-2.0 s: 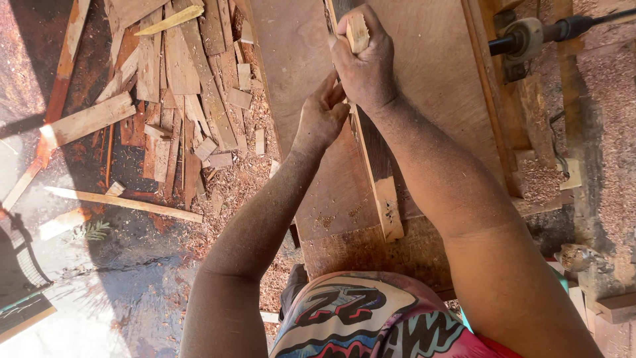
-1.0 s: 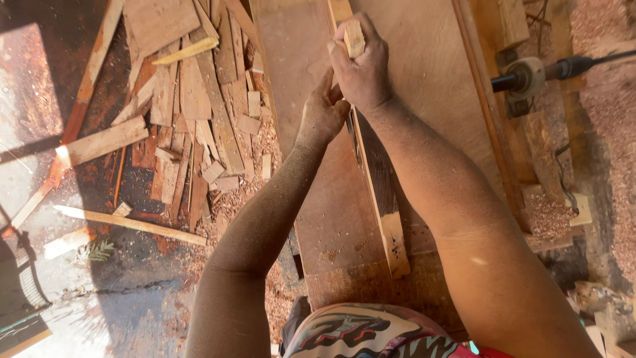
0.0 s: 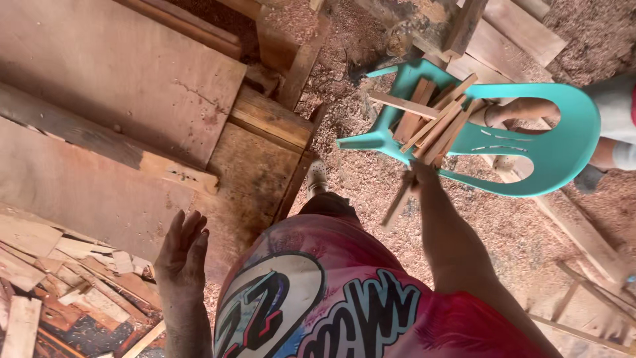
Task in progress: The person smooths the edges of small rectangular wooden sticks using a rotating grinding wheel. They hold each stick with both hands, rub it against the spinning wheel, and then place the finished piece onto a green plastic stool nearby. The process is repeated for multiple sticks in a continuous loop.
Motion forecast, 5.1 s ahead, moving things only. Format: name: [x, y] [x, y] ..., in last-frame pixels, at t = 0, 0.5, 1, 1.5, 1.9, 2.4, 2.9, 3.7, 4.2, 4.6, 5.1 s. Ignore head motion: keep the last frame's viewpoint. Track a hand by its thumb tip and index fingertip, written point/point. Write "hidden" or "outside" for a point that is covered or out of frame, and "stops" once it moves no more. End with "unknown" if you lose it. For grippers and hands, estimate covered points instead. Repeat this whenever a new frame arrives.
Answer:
small rectangular wooden stick: [405, 191] [444, 167] hidden hidden hidden hidden hidden hidden hidden hidden hidden
small wooden stick with a dark diagonal mark: hidden [572, 165] [335, 122] [238, 176] [192, 205] [141, 193] [128, 198] [41, 125] [51, 117] [34, 110] [21, 92]
left hand: [199, 237]/[181, 212] [218, 239]/[201, 215] [263, 222]/[246, 191] [239, 243]/[221, 219] [200, 272]/[171, 256] [191, 247]/[197, 222] [181, 251]/[193, 231] [112, 176]/[86, 154] [105, 168]/[72, 149] [92, 155]/[58, 139] [83, 136]/[40, 124]
right hand: [417, 152]/[412, 162] [613, 152]/[588, 140] [378, 83]/[324, 93] [268, 110]/[202, 129] [225, 117]/[152, 143] [82, 165]/[56, 169] [60, 166]/[36, 171] [15, 152]/[8, 151] [20, 138]/[8, 141] outside outside

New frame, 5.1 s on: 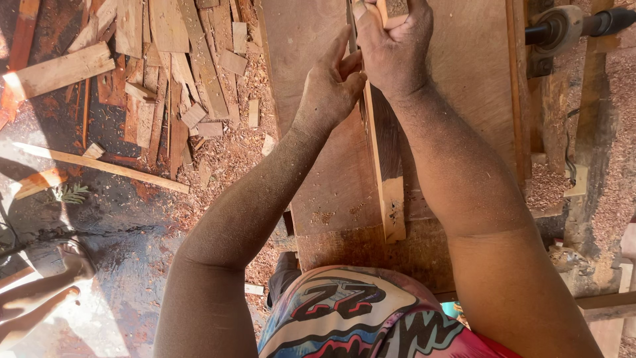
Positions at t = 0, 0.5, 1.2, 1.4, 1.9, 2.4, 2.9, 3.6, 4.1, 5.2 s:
small wooden stick with a dark diagonal mark: [392, 14] outside [495, 189] [513, 261] [512, 321] [485, 317] hidden hidden hidden hidden
small rectangular wooden stick: hidden hidden hidden hidden hidden outside outside [537, 322] [465, 297] [387, 227]
left hand: [358, 75]/[341, 27] [364, 47]/outside [398, 204]/[379, 168] [440, 276]/[450, 229] [460, 348]/[488, 324] [369, 291]/[376, 267] [370, 277]/[372, 246] [411, 324]/[414, 282] [381, 294]/[389, 271] [328, 229]/[347, 235]
right hand: [363, 3]/[364, 12] outside [592, 163]/[584, 155] [606, 258]/[579, 240] [545, 324]/[533, 307] [511, 318]/[492, 314] outside [516, 302]/[518, 272] [460, 284]/[445, 253] [420, 193]/[412, 174]

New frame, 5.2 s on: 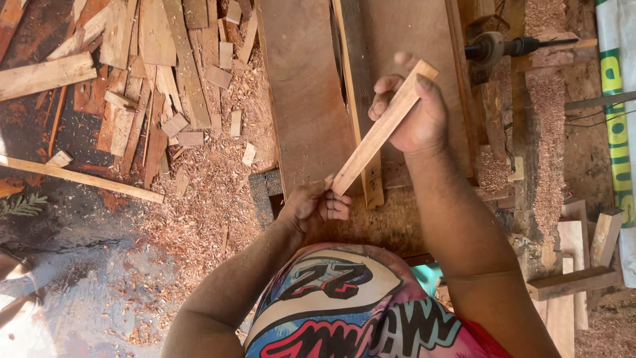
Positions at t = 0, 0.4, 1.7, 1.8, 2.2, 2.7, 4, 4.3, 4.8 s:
small rectangular wooden stick: [384, 128] [375, 80] [387, 7] [387, 5] outside outside [515, 281] [518, 271] [480, 320]
left hand: [326, 175]/[342, 184] [344, 119]/[339, 101] [355, 69]/[345, 36] [355, 67]/[344, 34] [355, 57]/[344, 18] [370, 38]/[353, 0] [456, 293]/[466, 267] [444, 277]/[454, 252] [371, 257]/[369, 230]
right hand: [411, 78]/[403, 65] [365, 47]/[379, 28] [367, 3]/outside [366, 2]/outside outside outside [569, 270]/[564, 257] [476, 263]/[479, 251] [470, 313]/[455, 315]

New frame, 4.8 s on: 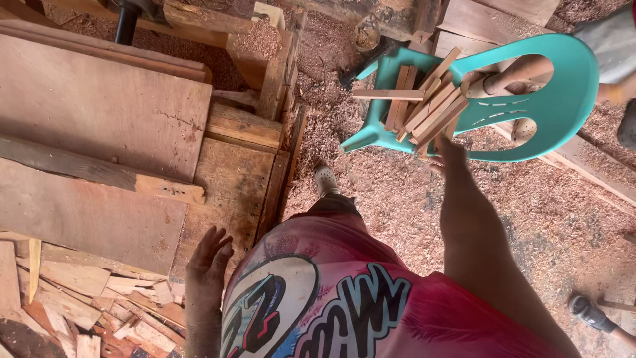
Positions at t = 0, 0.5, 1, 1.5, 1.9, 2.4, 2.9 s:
small rectangular wooden stick: [449, 129] [453, 108] hidden hidden hidden hidden hidden
small rectangular wooden stick: hidden [582, 101] [311, 87] [183, 181] [153, 195] [132, 223] [61, 205]
left hand: [227, 248]/[215, 228] [212, 251]/[202, 233] [259, 200]/[247, 171] [215, 239]/[205, 221] [201, 247]/[201, 233] [182, 278]/[151, 268] [139, 252]/[110, 242]
right hand: [439, 134]/[437, 147] [597, 68]/[577, 77] [303, 79]/[301, 84] [159, 146]/[151, 146] [110, 136]/[102, 151] [90, 143]/[72, 177] outside

